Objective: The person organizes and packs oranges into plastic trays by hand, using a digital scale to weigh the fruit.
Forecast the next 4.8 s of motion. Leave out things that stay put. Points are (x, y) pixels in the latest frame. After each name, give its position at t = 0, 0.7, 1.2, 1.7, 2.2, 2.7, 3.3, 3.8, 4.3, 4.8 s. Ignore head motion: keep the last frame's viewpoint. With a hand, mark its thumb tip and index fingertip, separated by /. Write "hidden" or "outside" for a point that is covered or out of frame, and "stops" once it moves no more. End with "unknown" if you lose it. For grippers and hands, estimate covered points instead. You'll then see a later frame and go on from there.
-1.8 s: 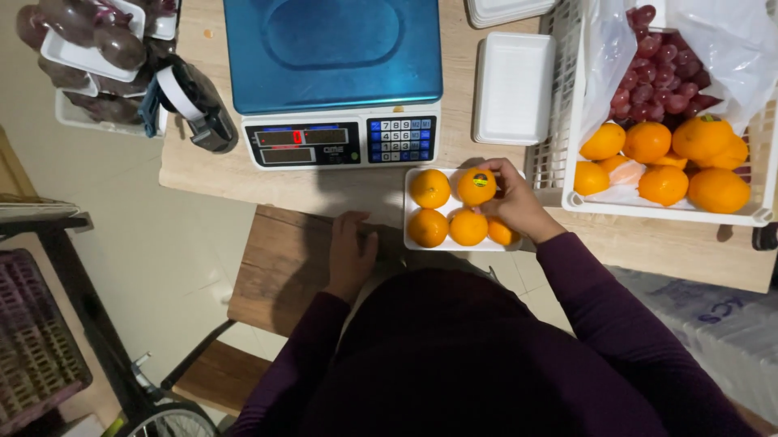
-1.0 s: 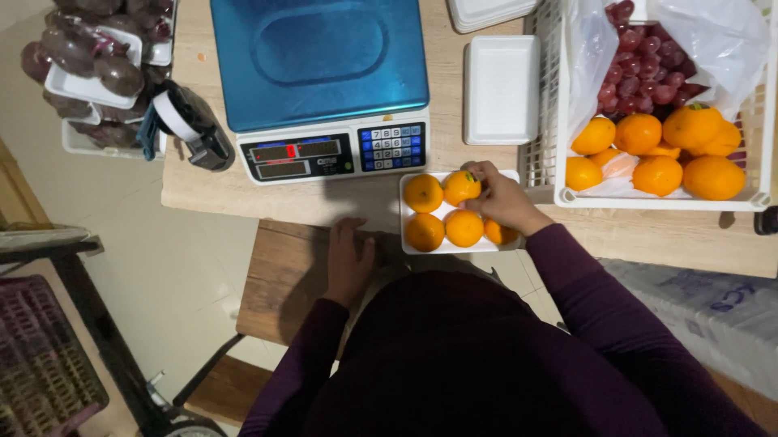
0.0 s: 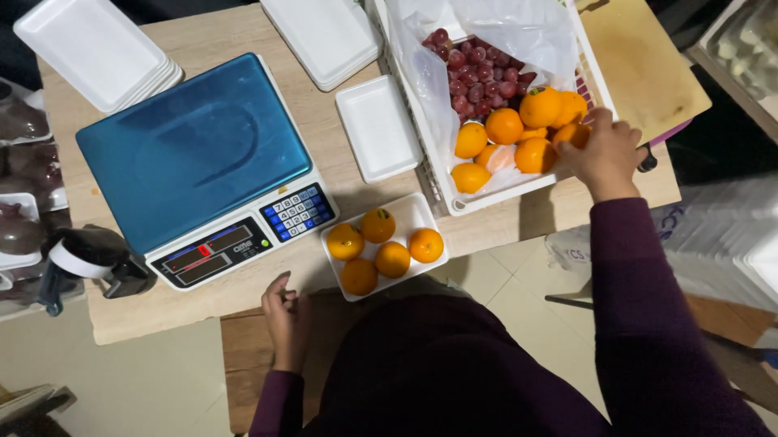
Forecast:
white foam tray of oranges: (384, 248) (384, 248) (384, 248) (384, 248) (384, 248) (384, 248) (384, 248) (384, 248) (387, 251) (380, 268)
orange with a green leaf: (378, 226) (378, 226) (378, 226) (378, 226) (378, 226) (378, 226) (378, 226) (378, 226) (378, 232) (374, 246)
round orange: (470, 177) (470, 177) (470, 177) (467, 177) (518, 145) (501, 166) (401, 225) (402, 222) (414, 220) (409, 238)
left hand: (301, 298)/(287, 279) (308, 297)/(298, 277) (302, 310)/(291, 291) (307, 302)/(292, 287) (311, 303)/(298, 286) (318, 297)/(306, 278) (313, 308)/(299, 290) (312, 312)/(292, 298) (331, 260)/(308, 258) (308, 281)/(297, 271)
right hand: (559, 142)/(588, 115) (597, 111)/(551, 101) (562, 157)/(592, 117) (458, 194)/(462, 168) (532, 129)/(515, 125) (485, 204)/(529, 128) (406, 240)/(384, 203) (393, 228)/(380, 200) (432, 223)/(436, 227) (422, 240)/(426, 246)

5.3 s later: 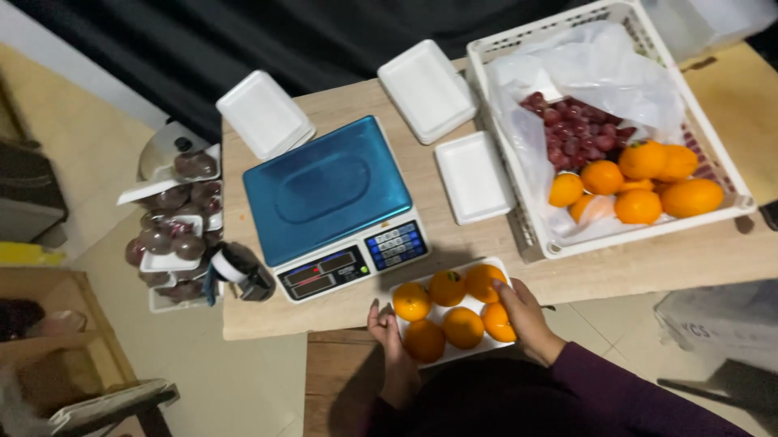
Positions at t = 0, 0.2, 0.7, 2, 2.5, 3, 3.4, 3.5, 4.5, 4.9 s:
white foam tray of oranges: (453, 312) (446, 296) (381, 123) (328, 110) stops
orange with a green leaf: (447, 288) (439, 271) (373, 95) (323, 95) stops
round orange: (485, 283) (482, 266) (418, 93) (351, 89) stops
white foam tray: (427, 90) (427, 90) (427, 90) (427, 90) (427, 90) (432, 90) (431, 89) (433, 89) (367, 324) (475, 278)
left hand: (389, 318)/(374, 306) (374, 300)/(364, 292) (289, 102)/(289, 115) (279, 71)/(270, 89) (282, 148)/(246, 142) (297, 339)/(264, 339) (305, 383)/(274, 385) (305, 383)/(274, 384) (296, 347)/(289, 343) (354, 345)/(323, 333)
right hand: (497, 280)/(496, 284) (491, 262)/(491, 270) (420, 72)/(424, 94) (351, 95)/(371, 94) (386, 122)/(393, 107) (417, 142)/(430, 135) (427, 129)/(435, 124) (429, 123)/(437, 121) (434, 347)/(430, 328) (531, 269)/(526, 265)

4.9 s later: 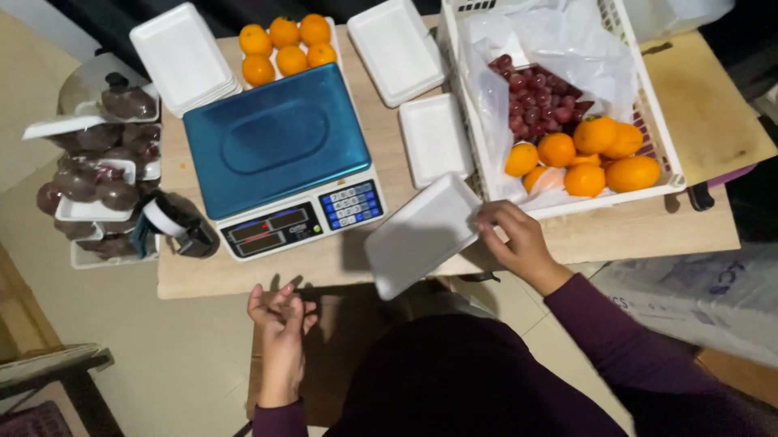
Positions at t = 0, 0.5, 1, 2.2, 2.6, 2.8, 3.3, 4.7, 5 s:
large oval orange: (632, 174) (632, 174) (651, 143) (430, 221) (537, 163) (567, 152) (543, 171) stops
white foam tray: (424, 235) (401, 247) (394, 249) (406, 244) stops
small yellowish orange: (521, 159) (521, 159) (521, 159) (521, 159) (521, 159) (521, 159) (521, 159) (460, 202) (411, 212)
left hand: (296, 297)/(264, 285) (392, 280)/(356, 278) (378, 286)/(337, 291) (373, 304)/(336, 304) (402, 242)/(364, 229) (417, 234)/(382, 219) (416, 241)/(383, 226) (461, 202)/(420, 176) (409, 221)/(366, 196)
right hand: (477, 225)/(473, 221) (560, 192)/(570, 185) (636, 171)/(670, 120) (439, 215)/(424, 200) (540, 166)/(525, 140) (573, 157)/(561, 131) (532, 186)/(531, 159) (534, 176)/(535, 130) (587, 144)/(609, 123)

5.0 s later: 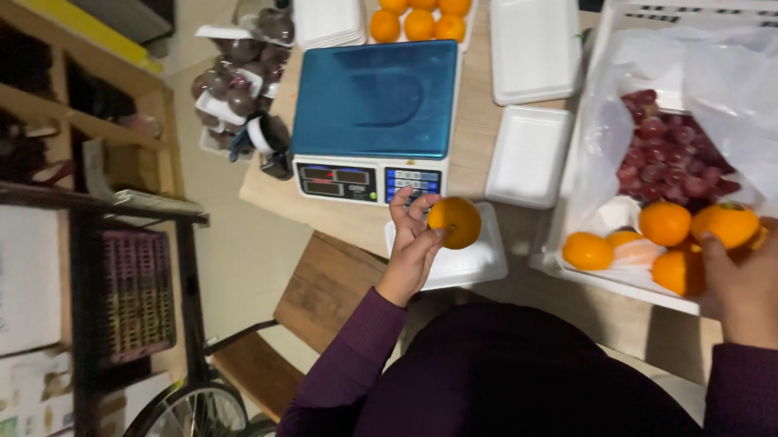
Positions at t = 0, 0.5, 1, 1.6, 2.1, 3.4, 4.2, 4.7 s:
small yellowish orange: (455, 222) (406, 232) (413, 241) (414, 238) (408, 240) (408, 239) (426, 239) (421, 239)
large orange with a green leaf: (726, 227) (745, 240) (523, 216) (530, 193) (576, 190) (438, 231) (591, 220) (591, 220)
deep-colored orange: (665, 223) (665, 223) (665, 223) (665, 223) (665, 223) (665, 223) (673, 222) (723, 221)
left hand: (442, 232)/(414, 191) (417, 244)/(395, 221) (425, 255)/(402, 234) (421, 251)/(406, 227) (411, 260)/(383, 238) (415, 257)/(400, 220) (448, 246)/(421, 214) (468, 245)/(438, 214)
right hand: (707, 235)/(754, 223) (718, 233)/(738, 238) (525, 253)/(535, 191) (536, 228)/(536, 162) (617, 176)/(536, 178) (433, 245)/(440, 212) (653, 233)/(700, 218) (699, 246)/outside

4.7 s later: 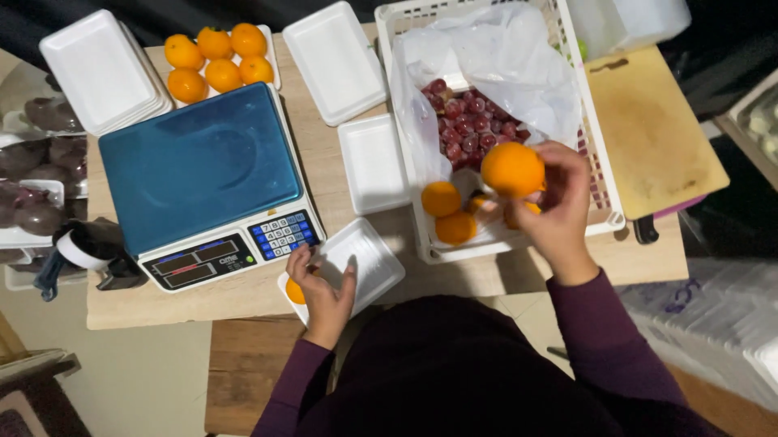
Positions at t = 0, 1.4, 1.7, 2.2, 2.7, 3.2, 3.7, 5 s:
deep-colored orange: (513, 170) (332, 258) stops
blemished orange with a leaf: (523, 214) (523, 214) (523, 214) (523, 214) (537, 197) (577, 182) (474, 185) (474, 185)
orange with a small stem: (484, 206) (484, 206) (484, 206) (484, 206) (484, 206) (484, 206) (484, 206) (567, 168)
left hand: (351, 267)/(307, 253) (269, 295)/(217, 293) (293, 268)/(244, 261) (293, 276)/(246, 271) (300, 273)/(246, 272) (299, 277)/(246, 277) (302, 278)/(250, 278) (312, 272)/(261, 268)
right hand: (509, 194)/(547, 161) (544, 177)/(561, 149) (562, 184)/(570, 158) (590, 179)/(584, 162) (533, 205)/(532, 173) (613, 171)/(550, 148) (503, 187)/(497, 174) (607, 163)/(546, 154)

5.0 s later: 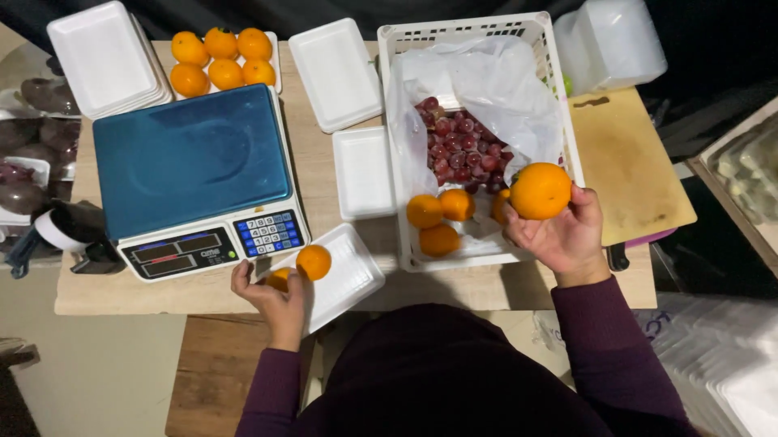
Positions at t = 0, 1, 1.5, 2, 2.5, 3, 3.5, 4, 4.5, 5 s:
orange with a small stem: (540, 191) (364, 225) (347, 250) (342, 241) stops
orange with a dark leaf: (502, 206) (502, 206) (502, 206) (502, 206) (516, 200) (534, 192) (614, 175) (318, 318) (291, 310) (307, 307)
left hand: (291, 273)/(241, 264) (270, 295)/(219, 297) (266, 320)/(211, 326) (276, 296)/(222, 294) (270, 286)/(226, 277) (273, 287)/(232, 280) (286, 266)/(243, 255) (250, 315)/(205, 324) (258, 330)/(220, 339) (286, 267)/(243, 265)
right hand: (575, 189)/(521, 176) (361, 216)/(361, 212) (331, 258)/(342, 231) (356, 236)/(349, 233) (500, 218)/(487, 204) (520, 220)/(541, 164) (655, 179)/(588, 152) (343, 322)/(318, 289) (315, 329)/(293, 299) (544, 215)/(552, 220)

